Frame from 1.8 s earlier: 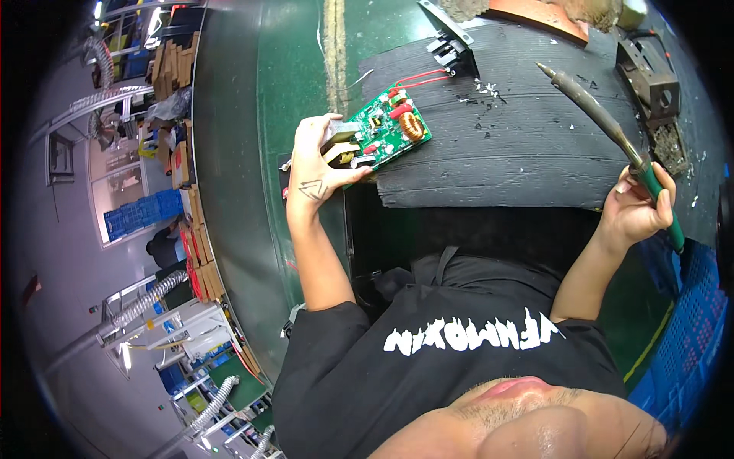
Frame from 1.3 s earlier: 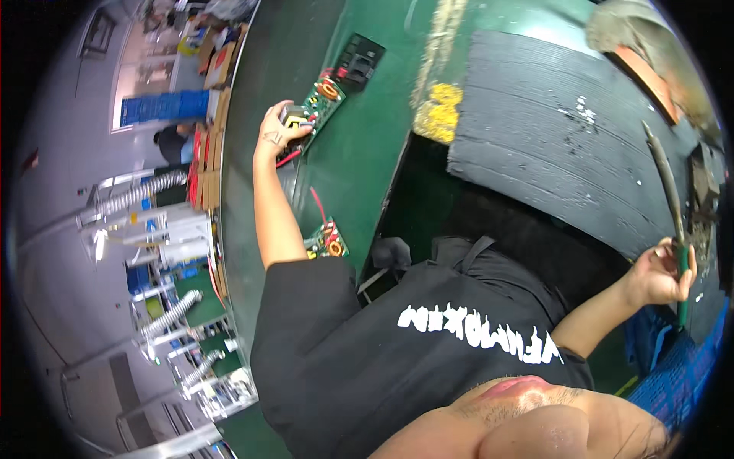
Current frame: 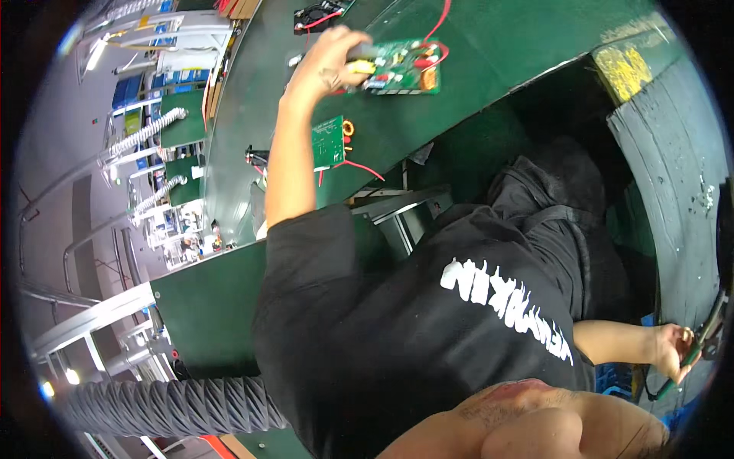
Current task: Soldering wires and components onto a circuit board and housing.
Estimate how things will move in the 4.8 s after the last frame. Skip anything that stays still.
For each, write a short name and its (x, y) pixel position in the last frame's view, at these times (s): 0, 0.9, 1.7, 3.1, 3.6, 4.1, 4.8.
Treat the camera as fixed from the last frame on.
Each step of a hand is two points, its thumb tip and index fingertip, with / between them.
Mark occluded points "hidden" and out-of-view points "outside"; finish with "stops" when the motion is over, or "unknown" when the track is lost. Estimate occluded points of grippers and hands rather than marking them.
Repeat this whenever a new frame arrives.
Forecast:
green-handled soldering iron: (700, 342) (691, 318) (692, 311) (692, 320) stops
green circuit board with fan: (392, 67) (663, 76) stops
red lead wire: (440, 53) (693, 153) (693, 153) (693, 153) (693, 153) (693, 153) hidden
right hand: (686, 373)/(693, 353) (673, 366)/(685, 346) stops

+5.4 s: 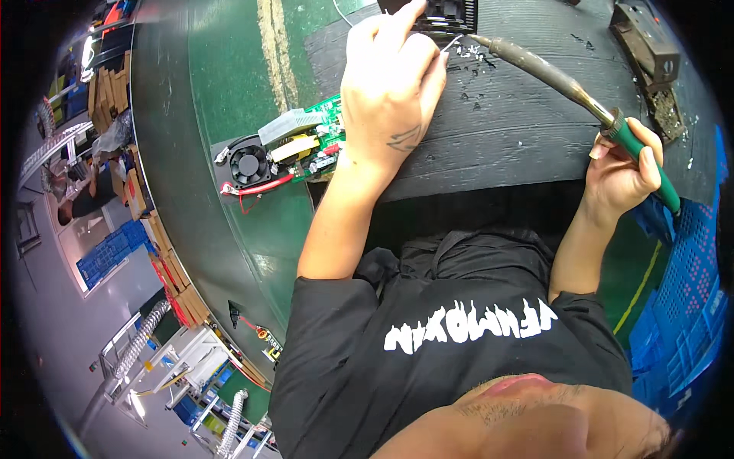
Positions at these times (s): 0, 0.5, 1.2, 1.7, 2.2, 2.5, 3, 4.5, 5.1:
green-handled soldering iron: (596, 110) (587, 103) (588, 102) (590, 104) (597, 99) (593, 98) (592, 97) (602, 87) (610, 100)
green circuit board with fan: (300, 143) (300, 143) (300, 143) (300, 143) (300, 143) (300, 143) (300, 143) (300, 143) (368, 145)
silver solder wire: (451, 44) (438, 45) (448, 45) (458, 45) (445, 31) (457, 28) (459, 31) (260, 51) (260, 51)
red lead wire: (379, 48) (379, 48) (379, 48) (379, 48) (379, 48) (379, 48) (379, 48) (379, 48) (357, 22)
red lead wire: (396, 99) (396, 99) (396, 99) (396, 99) (396, 99) (396, 99) (396, 99) (396, 99) (403, 117)
left hand: (438, 56)/(434, 49) (439, 49)/(435, 44) (450, 45)/(442, 39) (441, 51)/(438, 40) (437, 43)/(431, 28) (441, 38)/(442, 26) (449, 38)/(448, 26) (372, 75)/(360, 45) (364, 54)/(364, 43)
right hand: (650, 157)/(628, 115) (644, 150)/(619, 107) (644, 147)/(619, 106) (642, 145)/(618, 104) (648, 143)/(621, 99) (643, 140)/(616, 95) (643, 141)/(617, 96) (647, 128)/(623, 88) (654, 144)/(629, 101)

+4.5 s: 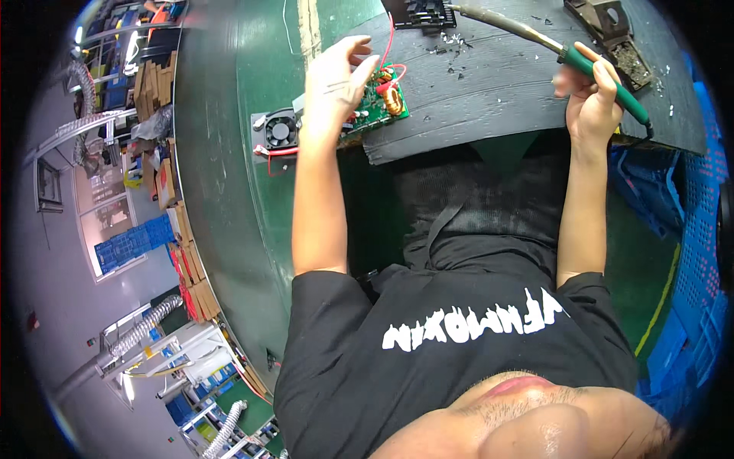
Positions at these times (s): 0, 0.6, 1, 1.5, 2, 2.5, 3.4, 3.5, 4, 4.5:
green-handled soldering iron: (555, 47) (565, 56) (564, 63) (557, 64) (552, 69) (548, 68) (552, 69) stops
green circuit board with fan: (361, 110) (372, 99) (344, 94) stops
red lead wire: (389, 41) (364, 17) (431, 43) (428, 28) stops
red lead wire: (403, 71) (392, 70) (433, 84) stops
left hand: (378, 59)/(370, 39) (369, 36)/(369, 31) (429, 54)/(423, 37) (429, 18)/(422, 13) (430, 24)/(423, 21) stops
right hand: (601, 67)/(574, 45) (610, 77)/(582, 53) (616, 87)/(588, 59) (621, 96)/(590, 63) (614, 92)/(584, 63) (605, 87)/(577, 60) (609, 87)/(581, 63) (608, 87)/(580, 62) (607, 87)/(578, 62) (613, 90)/(583, 62)

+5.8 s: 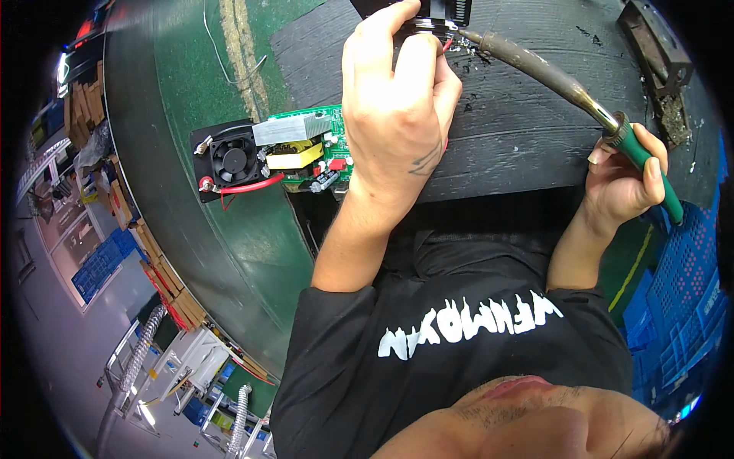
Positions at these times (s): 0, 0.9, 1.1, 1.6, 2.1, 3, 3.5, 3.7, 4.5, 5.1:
black vented socket panel: (434, 13) (431, 14) (432, 15) (428, 9) (437, 10) (409, 14) (425, 13) (415, 14) (411, 9) (430, 37)
red lead wire: (447, 45) (444, 46) (435, 59) (435, 59) (435, 59) (445, 66) (458, 54) (453, 53) (427, 72) (427, 72)
red lead wire: (445, 142) (445, 142) (445, 142) (448, 151) (451, 148) hidden hidden hidden (470, 107) (470, 107)
left hand: (451, 35)/(450, 30) (447, 39)/(446, 31) (448, 49)/(463, 37) (463, 99)/(475, 104) (466, 124)/(484, 105) (440, 80)/(431, 78) (472, 52)/(467, 40) (458, 45)/(451, 39) (368, 19)/outside (382, 39)/outside
right hand: (657, 169)/(633, 119) (663, 182)/(646, 130) (663, 181)/(646, 129) (659, 178)/(642, 128) (662, 179)/(645, 129) (662, 180)/(643, 128) (660, 179)/(640, 127) (660, 177)/(640, 127) (664, 180)/(648, 128) (663, 179)/(646, 129)

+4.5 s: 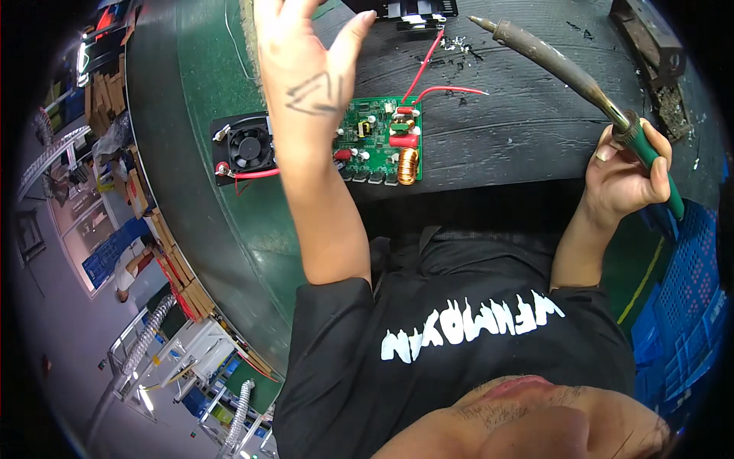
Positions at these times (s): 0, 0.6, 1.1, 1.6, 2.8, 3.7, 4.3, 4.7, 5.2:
green-handled soldering iron: (603, 102) (603, 105) (614, 113) (614, 112) (609, 109) (620, 122) (610, 118) (613, 118) (605, 119)
black vented socket panel: (407, 10) (428, 36) (443, 30) (427, 31) (427, 41) (444, 55) (446, 61) (448, 56) (444, 63)
red lead wire: (450, 90) (450, 90) (450, 90) (450, 90) (468, 89) (472, 88) (468, 95) (471, 91) (465, 97)
left hand: (371, 20)/outside (386, 38)/(380, 2) (423, 91)/(436, 32) (452, 108)/(462, 63) (467, 92)/(456, 90) (472, 87)/(456, 81) (478, 77)/(463, 75) stops
right hand: (665, 173)/(646, 119) (665, 172)/(645, 120) (670, 178)/(659, 135) (671, 179)/(660, 134) (669, 174)/(653, 127) (686, 187)/(664, 139) (676, 177)/(652, 131) stops

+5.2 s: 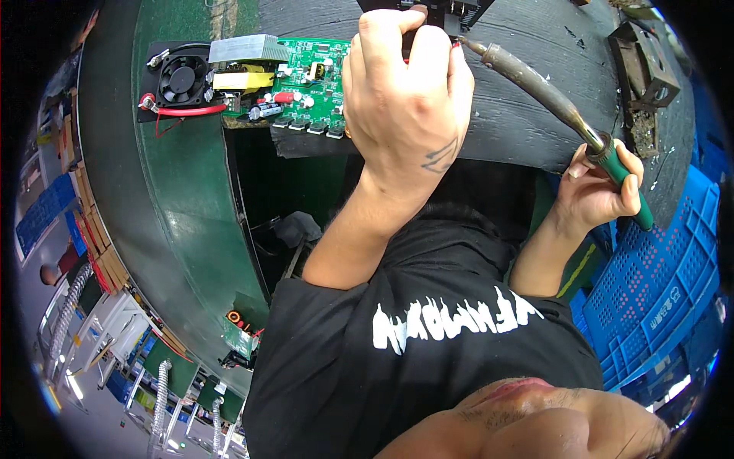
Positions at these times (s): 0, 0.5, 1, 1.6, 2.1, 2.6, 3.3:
left hand: (467, 37)/(453, 28) (449, 54)/(441, 41) (447, 57)/(443, 45) (441, 52)/(440, 41) (441, 51)/(442, 42) (442, 52)/(443, 43) (442, 52)/(434, 41)

